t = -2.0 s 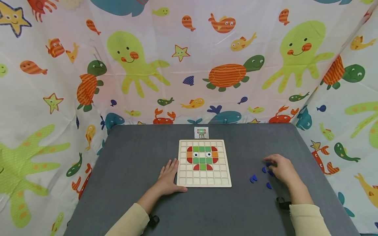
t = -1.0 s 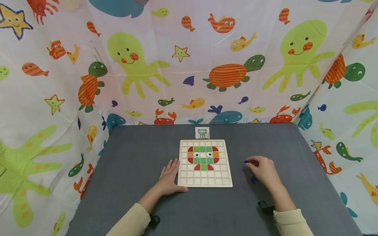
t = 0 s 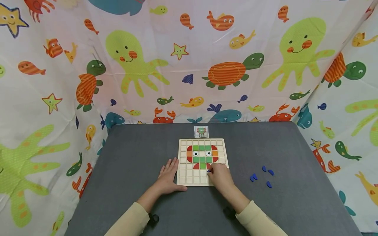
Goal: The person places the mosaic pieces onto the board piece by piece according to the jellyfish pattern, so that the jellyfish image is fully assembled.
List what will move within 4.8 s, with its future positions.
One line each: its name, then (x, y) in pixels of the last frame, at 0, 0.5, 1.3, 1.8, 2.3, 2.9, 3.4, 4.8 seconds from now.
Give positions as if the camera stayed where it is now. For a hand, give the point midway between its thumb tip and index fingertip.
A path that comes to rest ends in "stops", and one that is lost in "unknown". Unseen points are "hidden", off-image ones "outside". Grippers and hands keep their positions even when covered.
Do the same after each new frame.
blue half-circle mosaic piece: (271, 172) (271, 172) (271, 172) (271, 172) (270, 171) (270, 171) (270, 171) (210, 176)
right hand: (210, 171) (210, 170) (233, 164) (269, 171) (271, 172) (271, 172) (269, 171) (211, 177)

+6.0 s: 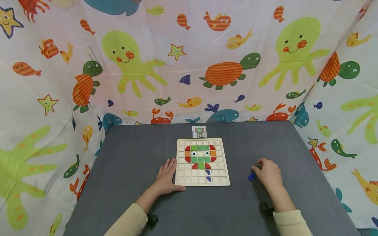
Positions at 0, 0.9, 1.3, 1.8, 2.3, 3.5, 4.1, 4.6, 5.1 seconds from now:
blue half-circle mosaic piece: hidden (263, 167) (263, 167) (241, 163) (208, 170) (200, 173) stops
right hand: (255, 166) (263, 167) (261, 167) (239, 163) (207, 170) (207, 168) (244, 168) (265, 181) (267, 180)

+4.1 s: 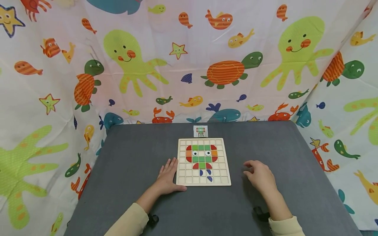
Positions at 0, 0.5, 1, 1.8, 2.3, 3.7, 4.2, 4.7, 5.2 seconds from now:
blue half-circle mosaic piece: (268, 183) (268, 182) (269, 179) (267, 179) (239, 170) (202, 178) stops
right hand: (245, 169) (266, 181) (268, 180) (266, 179) (238, 170) (202, 181) (209, 175) (242, 172) (253, 177)

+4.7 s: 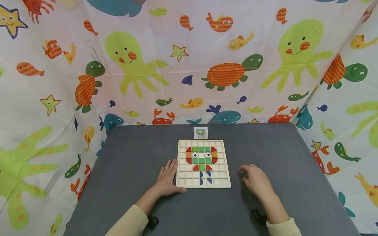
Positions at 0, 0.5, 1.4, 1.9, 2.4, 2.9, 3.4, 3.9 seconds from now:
blue half-circle mosaic piece: (255, 178) (255, 179) (262, 178) (266, 179) (262, 175) (239, 168) (211, 169) (197, 173)
right hand: (242, 174) (253, 179) (260, 179) (264, 179) (260, 176) (237, 167) (209, 170) (197, 174)

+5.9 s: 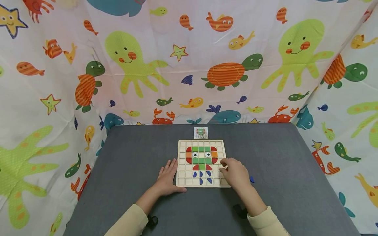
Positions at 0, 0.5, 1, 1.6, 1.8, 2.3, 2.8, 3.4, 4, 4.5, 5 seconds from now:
blue half-circle mosaic piece: (252, 179) (252, 177) (252, 175) (254, 175) (253, 175) (253, 175) (251, 173) (225, 170) (197, 178) (196, 180) hidden
right hand: (221, 166) (249, 173) (253, 176) (253, 176) (252, 176) (253, 175) (250, 173) (224, 170) (198, 177) (196, 180) unknown

